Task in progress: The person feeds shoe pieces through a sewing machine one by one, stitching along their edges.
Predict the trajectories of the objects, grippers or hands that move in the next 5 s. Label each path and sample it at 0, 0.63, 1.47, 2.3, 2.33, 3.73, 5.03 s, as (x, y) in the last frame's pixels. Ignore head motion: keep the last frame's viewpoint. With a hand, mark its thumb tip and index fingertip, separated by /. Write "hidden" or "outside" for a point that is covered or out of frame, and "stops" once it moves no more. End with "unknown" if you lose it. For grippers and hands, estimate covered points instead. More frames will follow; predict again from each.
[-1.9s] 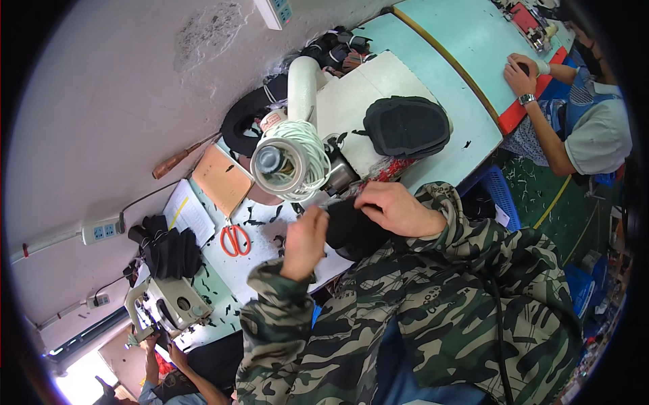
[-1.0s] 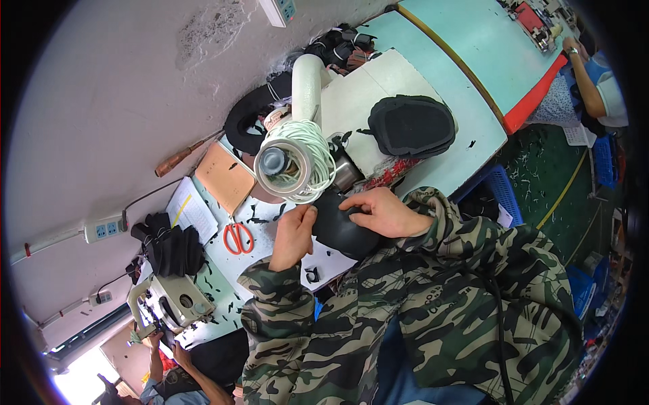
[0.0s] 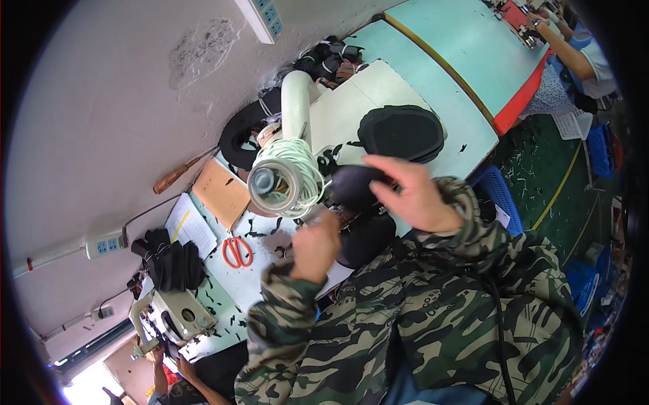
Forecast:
black shoe piece: (357, 187) (398, 135) (398, 135) (398, 135) (398, 135) hidden hidden
black shoe piece: hidden (357, 251) (345, 207) (339, 236) (334, 238) (357, 168) hidden
stack of black shoe pieces: (401, 134) (401, 134) (401, 134) (401, 134) (401, 134) (389, 158) (358, 238)
left hand: (334, 226)/(325, 224) (345, 249)/(338, 240) (311, 205)/(309, 194) (319, 218)/(323, 223) (313, 220)/(318, 224) (377, 179)/(364, 178) (328, 275)/(294, 247)
right hand: (377, 188)/(366, 165) (370, 241)/(363, 238) (360, 195)/(348, 189) (352, 231)/(341, 218) (350, 232)/(341, 219) (403, 153)/(390, 142) (373, 249)/(359, 232)

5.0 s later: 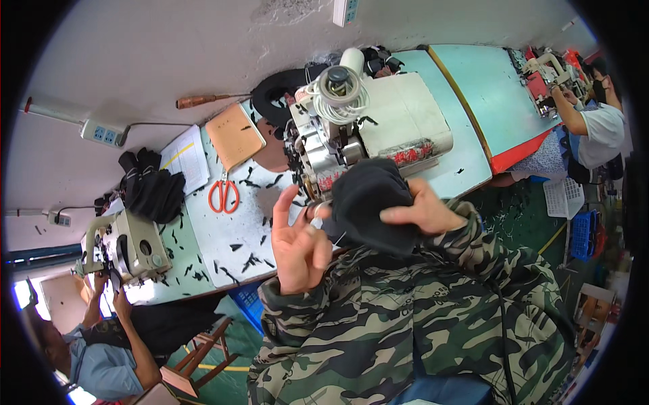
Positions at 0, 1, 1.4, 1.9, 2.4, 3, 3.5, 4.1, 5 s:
stack of black shoe pieces: (373, 206) (288, 321) hidden hidden hidden hidden hidden hidden hidden
bundle of black shoe pieces: (363, 215) (363, 215) (337, 225) (399, 186) (438, 98) (373, 211) (381, 213) (416, 180) (416, 180)
white rubber band: (360, 213) (360, 213) (345, 222) (281, 202) (293, 177) stops
black shoe piece: hidden hidden hidden hidden hidden hidden hidden (338, 193) (354, 199)
left hand: (333, 229)/(308, 190) (282, 312)/(263, 308) (352, 236)/(340, 236) (287, 208)/(286, 207) (386, 144)/(354, 98) (343, 236)/(334, 225) (342, 236)/(340, 222) (325, 166)/(320, 170) (331, 202)/(330, 193)
right hand: (381, 224)/(371, 205) (342, 254)/(331, 237) (354, 226)/(350, 210) (408, 213)/(395, 191) (424, 139)/(415, 114) (369, 234)/(363, 213) (375, 235)/(379, 214) (368, 190)/(361, 178) (424, 164)/(422, 159)

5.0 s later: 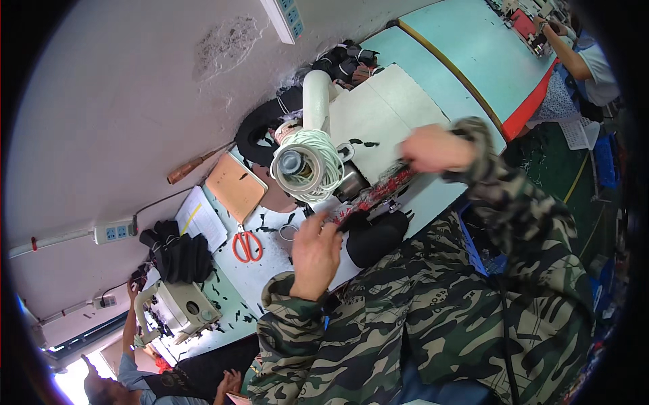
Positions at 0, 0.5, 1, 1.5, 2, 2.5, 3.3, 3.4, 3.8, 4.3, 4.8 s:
black shoe piece: (355, 223) (347, 230) (356, 233) (381, 146) (398, 136) (398, 136) (398, 136) (398, 136) (398, 136) hidden hidden
black shoe piece: hidden hidden hidden hidden (363, 237) (352, 213) (353, 231) (336, 235) (399, 133) (400, 140) (400, 140)
black shoe piece: hidden hidden hidden hidden hidden hidden hidden hidden hidden (362, 239) (338, 224)
clump of black trimming scraps: (403, 163) (439, 176) stops
left hand: (335, 233)/(331, 225) (324, 219)/(325, 226) (332, 218)/(333, 227) (354, 238)/(347, 234) (355, 238)/(349, 236) (323, 199)/(323, 196) (332, 213)/(336, 223) (324, 215)/(328, 223) (356, 243)/(350, 240) (355, 248)/(355, 246) (320, 200)/(316, 209)
right hand: (415, 163)/(412, 157) (367, 234)/(356, 220) (365, 228)/(357, 215) (404, 162)/(398, 139) (380, 235)/(372, 231) (364, 194)/(356, 187) (362, 225)/(356, 211) (359, 227)/(353, 212) (407, 151)/(399, 132) (382, 240)/(374, 236) (353, 215)/(344, 204)

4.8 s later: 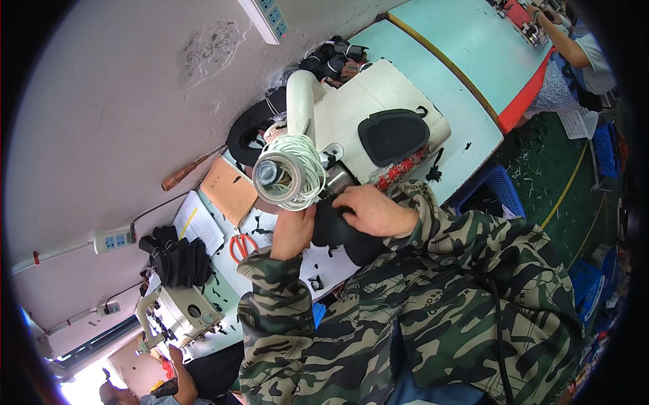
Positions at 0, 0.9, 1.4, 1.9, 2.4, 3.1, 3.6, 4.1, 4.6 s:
black shoe piece: (335, 222) (351, 218) (331, 224) (398, 135) (398, 135) (398, 135) (398, 135) hidden hidden
black shoe piece: hidden hidden hidden hidden (342, 222) (341, 225) (326, 231) (397, 134) (397, 134)
left hand: (316, 199)/(313, 208) (328, 201)/(333, 213) (320, 205)/(321, 194) (357, 248)/(352, 243) (317, 208)/(316, 209) (318, 202)/(323, 212) (315, 206)/(317, 210) (356, 245)/(351, 240) (338, 223)/(339, 224)
right hand: (349, 213)/(340, 202) (357, 225)/(351, 214) (354, 225)/(348, 207) (381, 204)/(377, 192) (358, 217)/(347, 207) (356, 221)/(347, 210) (353, 227)/(345, 212) (394, 168)/(388, 157) (371, 226)/(361, 222)

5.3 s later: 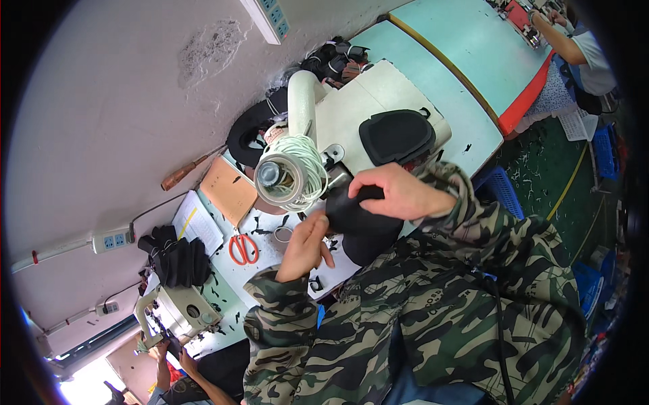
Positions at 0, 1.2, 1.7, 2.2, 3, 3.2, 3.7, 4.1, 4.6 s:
black shoe piece: (353, 210) (388, 138) (398, 133) (398, 133) (398, 133) (398, 133) (398, 133) (398, 133) hidden
black shoe piece: hidden hidden hidden (366, 240) (351, 216) (353, 212) (347, 220) (330, 224) (395, 131)
left hand: (324, 214)/(332, 220) (348, 235)/(345, 232) (357, 246)/(349, 243) (359, 247)/(354, 238) (317, 198)/(312, 206) (320, 216)/(329, 219) (328, 202)/(333, 212) (322, 198)/(322, 203) (276, 196)/(283, 193)
right hand: (368, 208)/(358, 197) (399, 158)/(390, 138) (375, 237)/(372, 229) (386, 245)/(380, 239) (354, 204)/(345, 196) (369, 209)/(358, 198) (360, 221)/(353, 210) (357, 222)/(347, 198) (397, 191)/(393, 180)

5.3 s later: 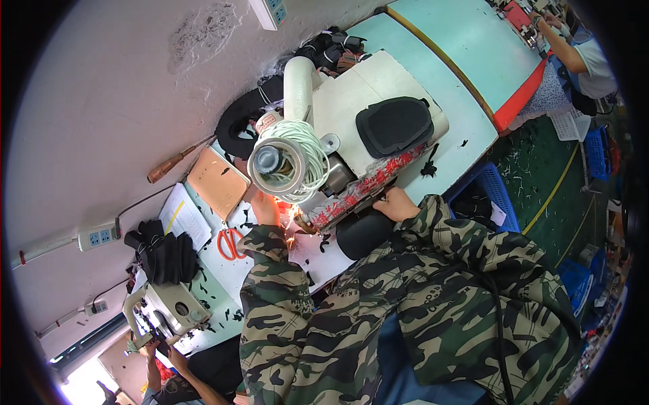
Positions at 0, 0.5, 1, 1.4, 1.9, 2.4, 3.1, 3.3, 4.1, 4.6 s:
black shoe piece: hidden hidden (353, 236) (337, 207) (332, 225) (311, 227) (387, 124) stops
black shoe piece: hidden hidden hidden hidden hidden hidden (351, 240) (338, 226) (328, 226) (310, 229)
left hand: (263, 185)/(275, 192) (328, 247)/(323, 243) (337, 237)/(333, 232) (303, 195)/(298, 203) (302, 200)/(311, 210) (303, 198)/(304, 204) (343, 243)/(339, 240) (323, 222)/(320, 224) (302, 203)/(307, 214) (299, 198)/(304, 205)
right hand: (374, 204)/(375, 197) (398, 174)/(400, 158) (365, 237)/(360, 231) (344, 193)/(335, 186) (344, 218)/(335, 205) (340, 233)/(329, 215) (367, 239)/(357, 236) (358, 222)/(349, 216) (341, 220)/(333, 207) (340, 233)/(330, 216)

